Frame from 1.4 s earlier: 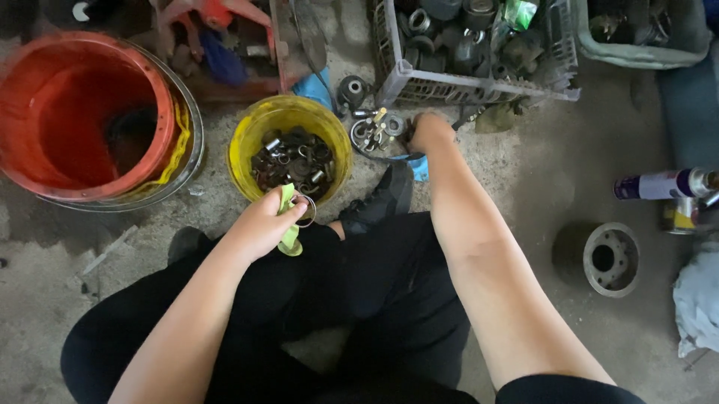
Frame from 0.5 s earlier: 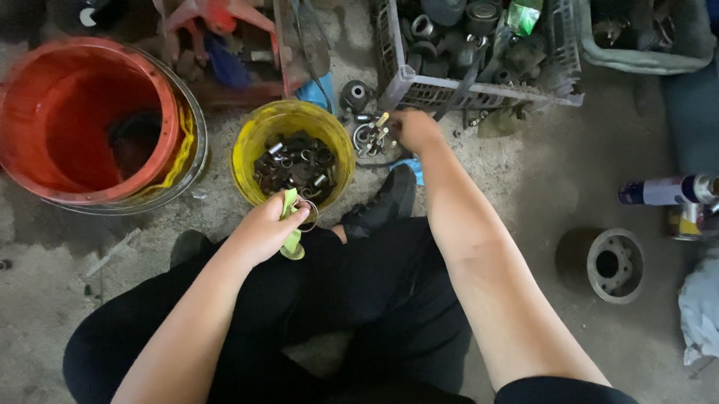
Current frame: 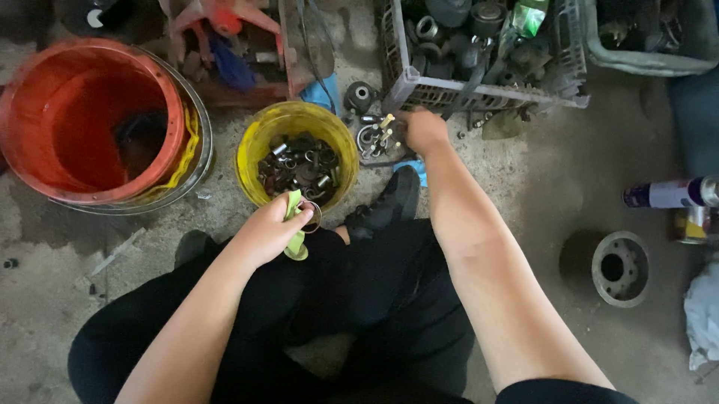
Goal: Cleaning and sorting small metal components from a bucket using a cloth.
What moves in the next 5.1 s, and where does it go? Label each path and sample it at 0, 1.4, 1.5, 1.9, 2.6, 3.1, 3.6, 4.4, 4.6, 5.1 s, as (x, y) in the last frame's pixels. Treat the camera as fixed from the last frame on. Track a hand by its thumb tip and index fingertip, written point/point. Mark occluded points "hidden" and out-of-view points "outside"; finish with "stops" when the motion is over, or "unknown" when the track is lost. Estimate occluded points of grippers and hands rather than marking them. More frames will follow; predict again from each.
round silver metal cap: (399, 133) (399, 133) (399, 133) (399, 133) (399, 133) (399, 133) (399, 133) (407, 131) (422, 127) (450, 123)
right hand: (404, 128)/(393, 114) (394, 131)/(392, 121) (392, 127)/(394, 122) (399, 124)/(400, 115) (412, 125)/(419, 108) (427, 118)/(435, 107) (424, 120)/(441, 113) (412, 139)/(415, 118) (414, 144)/(417, 124) (456, 109)/(449, 101)

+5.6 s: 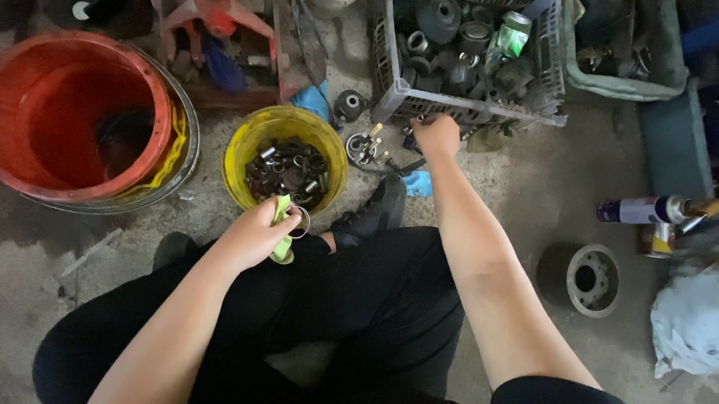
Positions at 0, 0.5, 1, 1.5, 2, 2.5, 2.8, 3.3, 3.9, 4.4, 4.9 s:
round silver metal cap: (435, 129) (433, 124) (430, 119) (417, 139) (411, 133) (407, 133) stops
right hand: (411, 123)/(424, 127) (405, 137)/(412, 126) (410, 128)/(420, 121) (414, 139)/(408, 123) (412, 131)/(406, 112) stops

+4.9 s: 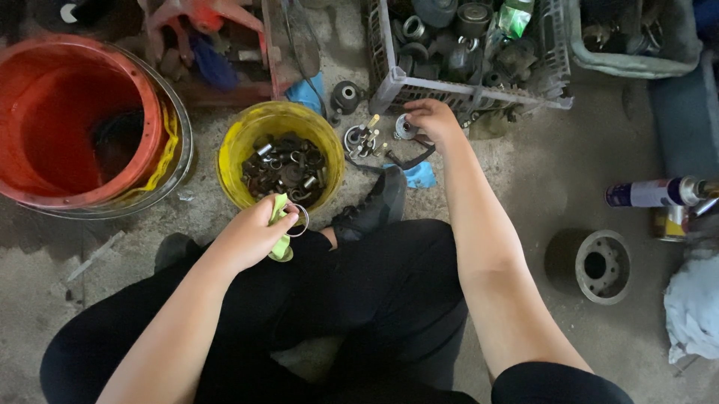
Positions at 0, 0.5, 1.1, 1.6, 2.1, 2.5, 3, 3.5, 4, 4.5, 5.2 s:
round silver metal cap: (406, 127) (404, 127) (404, 126) (387, 124) stops
right hand: (410, 117)/(406, 105) (405, 119)/(405, 105) (408, 118)/(406, 106) (433, 122)/(433, 121) (413, 166)/(408, 160) (403, 171)/(408, 163) (404, 164)/(407, 159) (422, 161)/(432, 149) (432, 133)/(440, 127) (488, 77)/(485, 79) (399, 132)/(396, 114)

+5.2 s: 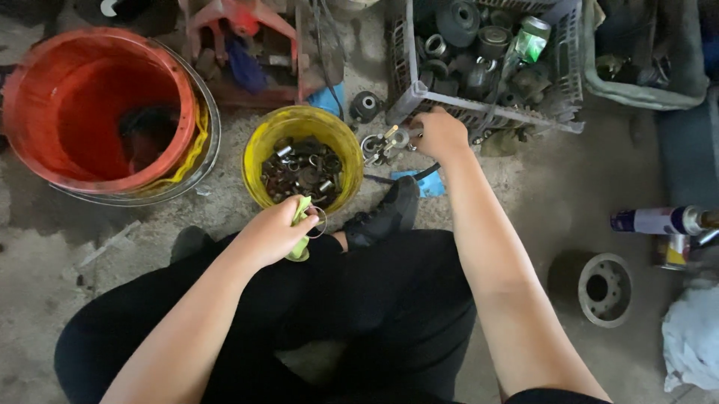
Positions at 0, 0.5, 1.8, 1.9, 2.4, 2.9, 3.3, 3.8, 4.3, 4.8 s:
round silver metal cap: (399, 137) (406, 138) hidden hidden hidden hidden hidden hidden hidden (426, 129)
right hand: (412, 147)/(410, 129) (406, 149)/(408, 135) (401, 153)/(401, 134) (402, 154)/(399, 135) (409, 150)/(402, 141) (403, 148)/(400, 142) (399, 149)/(408, 142) (406, 158)/(411, 141) (415, 140)/(420, 133) (432, 130)/(436, 132)

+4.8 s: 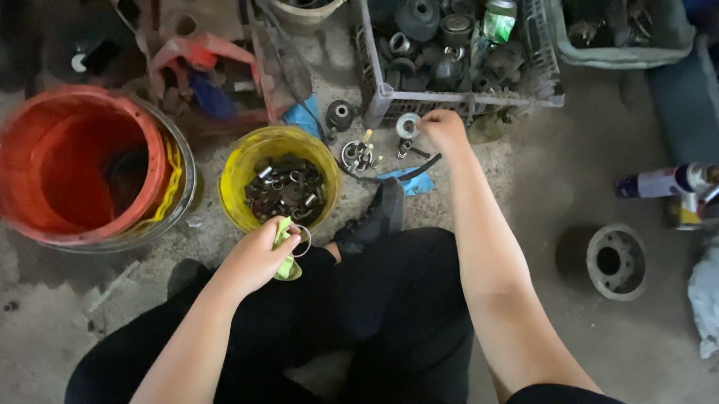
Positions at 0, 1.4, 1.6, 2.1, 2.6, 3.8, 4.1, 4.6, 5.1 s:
round silver metal cap: (408, 126) (403, 147) stops
dark metal bolt: (420, 153) (424, 156) (423, 156) (423, 156) (423, 154) (418, 138) stops
right hand: (417, 124)/(422, 125) (411, 145)/(417, 146) (411, 145)/(416, 145) (409, 146)/(415, 148) (451, 139)/(434, 129) (410, 150)/(414, 137) (410, 150)/(413, 138) (409, 150)/(409, 138) (408, 151)/(406, 138)

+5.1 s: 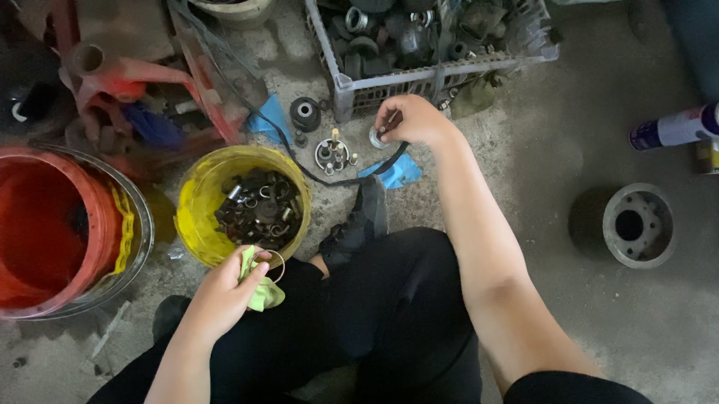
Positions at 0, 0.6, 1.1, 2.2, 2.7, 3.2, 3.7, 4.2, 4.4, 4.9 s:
dark metal bolt: (392, 123) (391, 124) (391, 123) (404, 100) (400, 121) (404, 119) hidden hidden hidden hidden
right hand: (384, 141)/(380, 127) (382, 143)/(379, 129) (384, 142)/(381, 128) (398, 103)/(396, 103) (394, 136)/(397, 130) stops

